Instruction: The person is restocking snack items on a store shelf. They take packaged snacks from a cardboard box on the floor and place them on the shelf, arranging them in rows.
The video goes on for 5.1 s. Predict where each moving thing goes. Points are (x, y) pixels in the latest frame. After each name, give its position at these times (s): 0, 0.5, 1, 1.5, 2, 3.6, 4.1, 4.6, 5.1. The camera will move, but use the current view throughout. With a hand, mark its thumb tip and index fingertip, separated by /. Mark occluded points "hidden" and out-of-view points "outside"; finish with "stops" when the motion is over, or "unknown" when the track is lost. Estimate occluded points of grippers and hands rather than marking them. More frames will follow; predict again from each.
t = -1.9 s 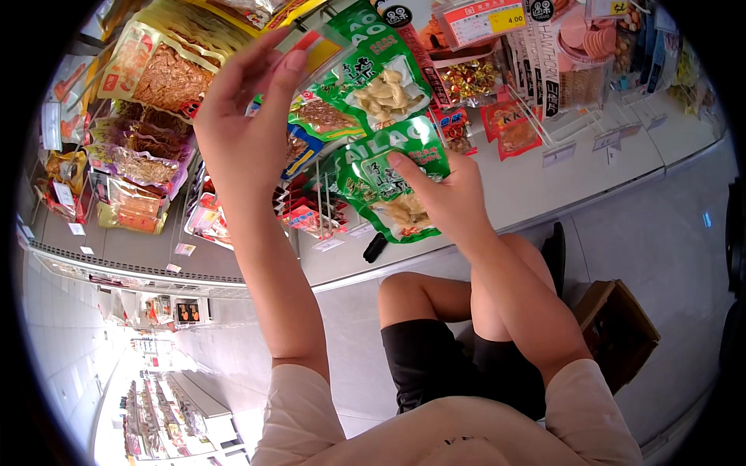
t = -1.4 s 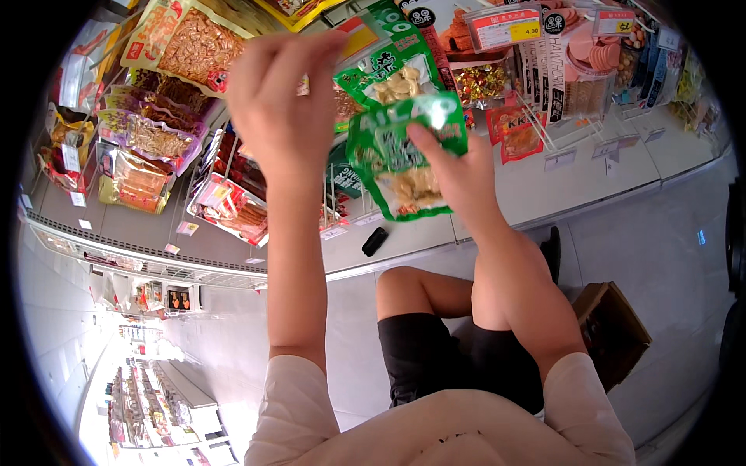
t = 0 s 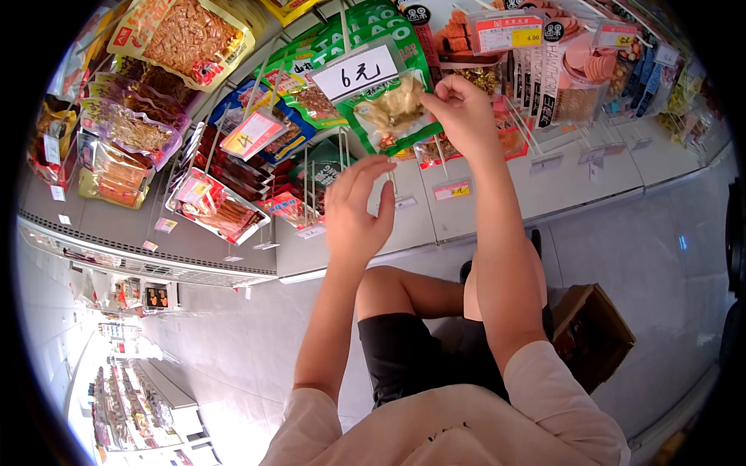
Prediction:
red spicy strip packet: hidden hidden (560, 337) (549, 315) (548, 323) (446, 340) (339, 352) (334, 293) (325, 250)
red spicy strip packet: hidden hidden hidden hidden hidden hidden (311, 291) (306, 326) (340, 289)
left hand: (387, 186)/(387, 168) (513, 300)/(518, 292) (536, 364)/(545, 352) (556, 366)/(563, 354) (546, 373)/(552, 363) (378, 343)/(405, 338) (314, 335)/(336, 315) (285, 333)/(300, 303) (361, 323)/(329, 293)
right hand: (425, 97)/(444, 102) (531, 192)/(563, 205) (573, 342)/(581, 333) (551, 330)/(559, 320) (552, 337)/(553, 337) (516, 394)/(512, 392) (374, 334)/(363, 335) (380, 286)/(380, 272) (356, 332)/(353, 295)

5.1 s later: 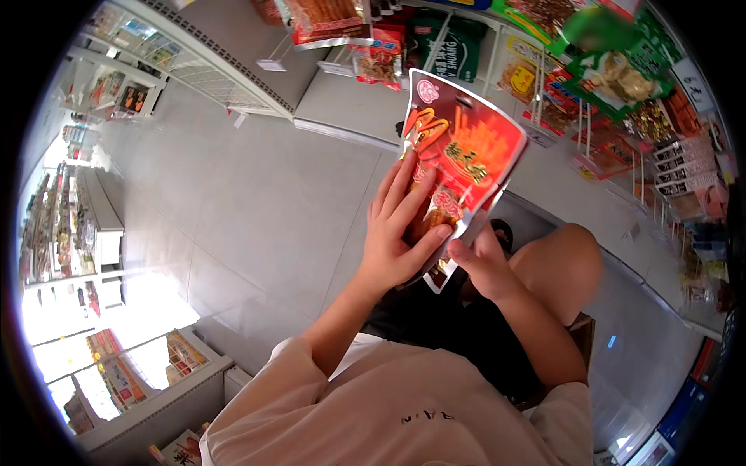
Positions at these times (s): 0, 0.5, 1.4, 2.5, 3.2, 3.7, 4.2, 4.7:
red spicy strip packet: (472, 122) (523, 118) (478, 142) (271, 184) (166, 270) (186, 307) (228, 234) (281, 180)
red spicy strip packet: (449, 175) (473, 195) (457, 229) (340, 309) (316, 369) (325, 390) (329, 337) (350, 319)
left hand: (447, 229)/(430, 171) (414, 217)/(404, 182) (441, 232)/(437, 210) (315, 311)/(306, 280) (293, 371)/(264, 336) (308, 396)/(266, 358) (318, 345)/(287, 301) (336, 321)/(301, 252)
right hand: (450, 240)/(449, 190) (494, 207)/(493, 181) (476, 223)/(476, 193) (577, 214)/(562, 214) (563, 207)/(543, 209) (496, 163)/(479, 170) (524, 185)/(502, 193) (537, 217)/(509, 223)

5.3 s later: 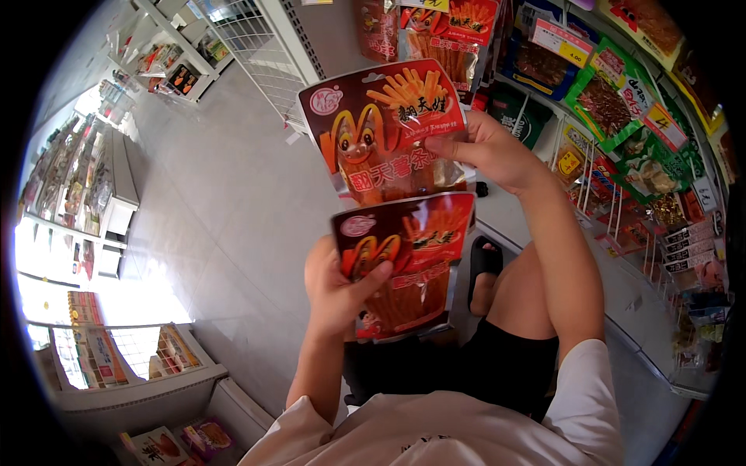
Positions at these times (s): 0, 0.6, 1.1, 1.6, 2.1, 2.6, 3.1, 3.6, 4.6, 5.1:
red spicy strip packet: (387, 137) (467, 71) (485, 100) (458, 55) (446, 37) (449, 27) (445, 27) (441, 28) (452, 20) (452, 20)
red spicy strip packet: (402, 266) (401, 143) (376, 123) (407, 86) (384, 114) (388, 109) (392, 114) (382, 117) (438, 85) (431, 69)
left hand: (385, 264)/(375, 240) (382, 129)/(384, 121) (374, 87)/(378, 96) (399, 55)/(419, 29) (366, 43)/(382, 29) (385, 39)/(375, 22) (380, 44)/(377, 21) (376, 44)/(373, 26) (402, 48)/(405, 42) (392, 29)/(381, 27)
right hand: (429, 148)/(413, 134) (482, 89)/(475, 88) (510, 106)/(510, 100) (470, 66)/(470, 66) (450, 66)/(449, 67) (446, 52)/(453, 53) (443, 53)/(448, 60) (439, 54)/(442, 59) (500, 60)/(495, 57) (457, 82)/(457, 86)

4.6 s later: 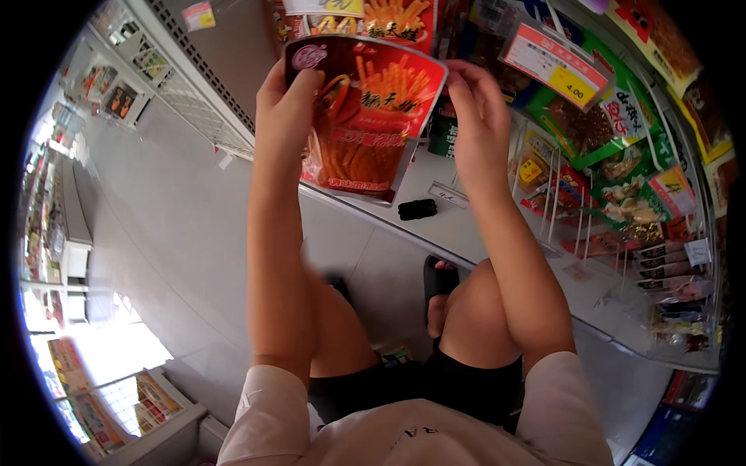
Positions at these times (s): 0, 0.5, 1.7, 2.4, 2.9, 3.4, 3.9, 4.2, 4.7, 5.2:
red spicy strip packet: (364, 116) (344, 95) (364, 70) (367, 66) (385, 53) (402, 47) (388, 44) (392, 49) (382, 53) (400, 56)
left hand: (314, 70)/(320, 58) (297, 46)/(287, 41) (376, 53)/(344, 14) (382, 45)/(345, 9) (383, 48)/(350, 11) (388, 49)/(356, 14) (372, 54)/(342, 14) (365, 61)/(336, 16) (340, 53)/(312, 13) (363, 51)/(344, 8)
right hand: (452, 75)/(445, 68) (392, 108)/(393, 109) (411, 81)/(401, 83) (403, 80)/(392, 86) (419, 87)/(406, 83) (425, 87)/(413, 89) (400, 97)/(397, 105) (391, 101)/(397, 116) (380, 98)/(382, 119) (389, 94)/(387, 116)

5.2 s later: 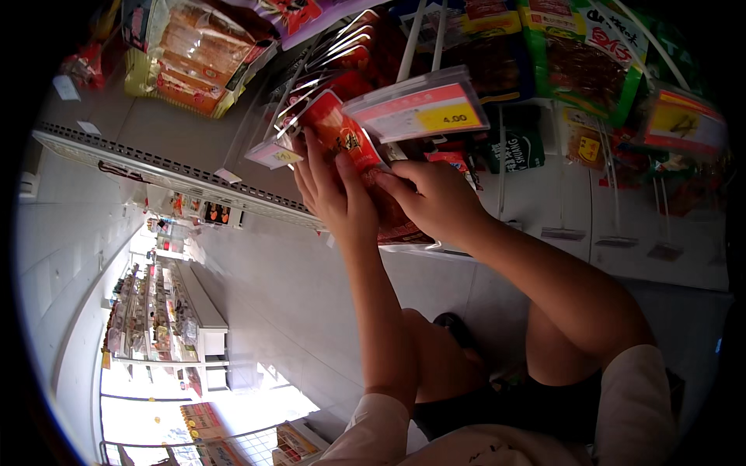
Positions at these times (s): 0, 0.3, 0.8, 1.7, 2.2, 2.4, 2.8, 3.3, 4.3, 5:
red spicy strip packet: (356, 157) (347, 152) (361, 159) (364, 173) stops
yellow and clear dried tofu packet: hidden hidden hidden hidden (625, 411) (625, 411) (619, 373) (625, 372) (684, 361) (561, 232)
left hand: (344, 155)/(308, 131) (345, 151)/(312, 127) (365, 137)/(332, 115) (513, 189)/(527, 195) (563, 293)/(556, 274) (560, 293)/(553, 273) (510, 337)/(508, 322) (483, 380)/(479, 370) (616, 422)/(651, 286) (553, 258)/(525, 196)
right hand: (381, 179)/(397, 191) (380, 175)/(395, 183) (422, 177)/(426, 175) (674, 409)/(677, 401) (597, 431)/(588, 432) (599, 417)/(596, 415) (605, 382)/(620, 376) (620, 380)/(627, 374) (652, 374)/(690, 293) (627, 221)/(596, 210)

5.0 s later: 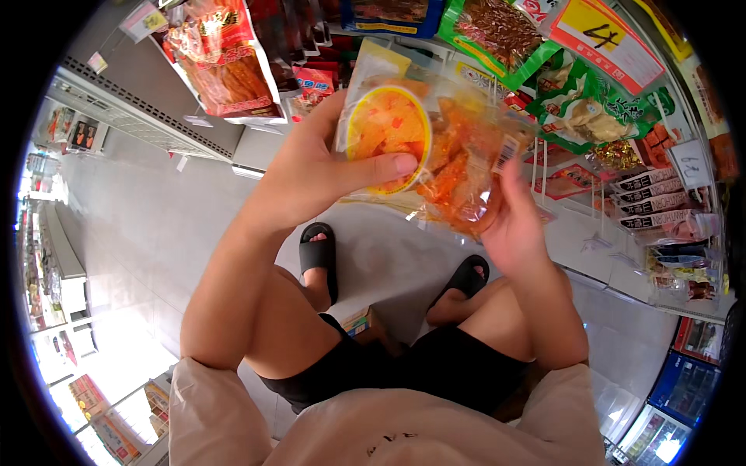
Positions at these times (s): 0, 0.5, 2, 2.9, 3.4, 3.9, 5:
yellow and clear dried tofu packet: (429, 146) (454, 163) (477, 310) (446, 238) (463, 219) (478, 219) (471, 202)
left hand: (417, 162)/(394, 104) (443, 278)/(455, 170) (430, 272)/(394, 287) (441, 221)/(443, 218) (447, 190)/(461, 184) (444, 190)/(460, 176) (476, 182)/(471, 176)
right hand: (508, 158)/(472, 143) (500, 231)/(507, 192) (499, 283)/(496, 268) (461, 230)/(461, 226) (472, 218)/(470, 226) (483, 208)/(474, 210) (495, 197)/(480, 202)

